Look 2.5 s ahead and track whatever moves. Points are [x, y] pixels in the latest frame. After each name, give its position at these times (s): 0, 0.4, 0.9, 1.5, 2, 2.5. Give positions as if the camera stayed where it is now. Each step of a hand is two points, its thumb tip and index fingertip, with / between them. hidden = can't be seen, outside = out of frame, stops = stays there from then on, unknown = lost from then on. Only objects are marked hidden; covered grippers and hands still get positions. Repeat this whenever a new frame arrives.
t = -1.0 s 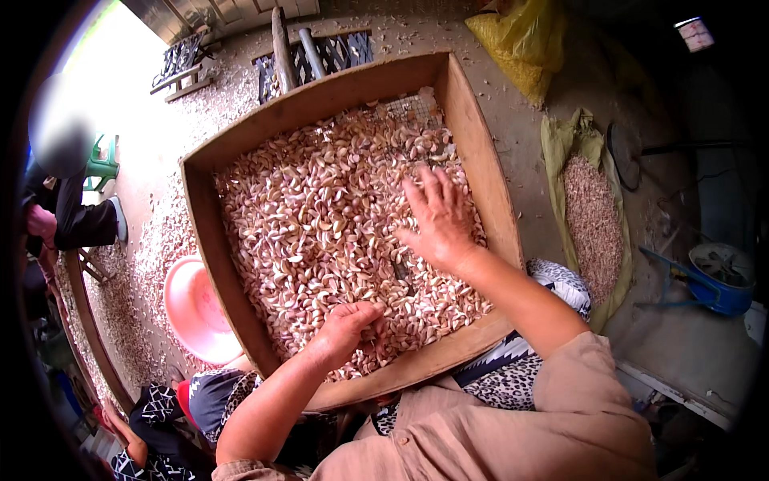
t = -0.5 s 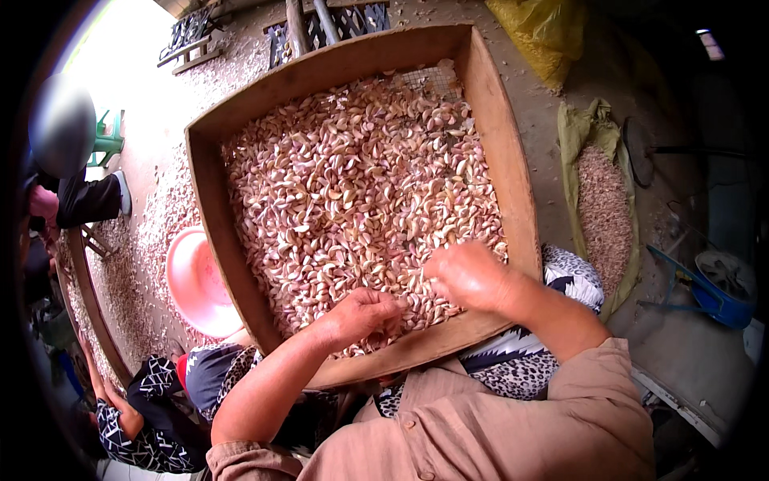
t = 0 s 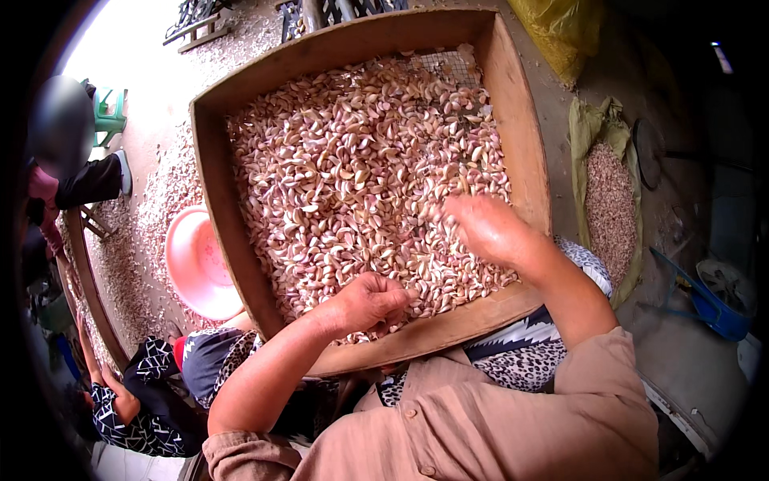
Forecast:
left hand: [417, 294]/[394, 319] [433, 306]/[406, 332] [436, 312]/[405, 335] [426, 305]/[403, 329] [426, 300]/[404, 325] [418, 273]/[404, 302]
right hand: [466, 223]/[459, 215] [426, 124]/[426, 94] [392, 196]/[379, 183] [461, 266]/[463, 261] [447, 169]/[439, 160] [445, 176]/[445, 173]

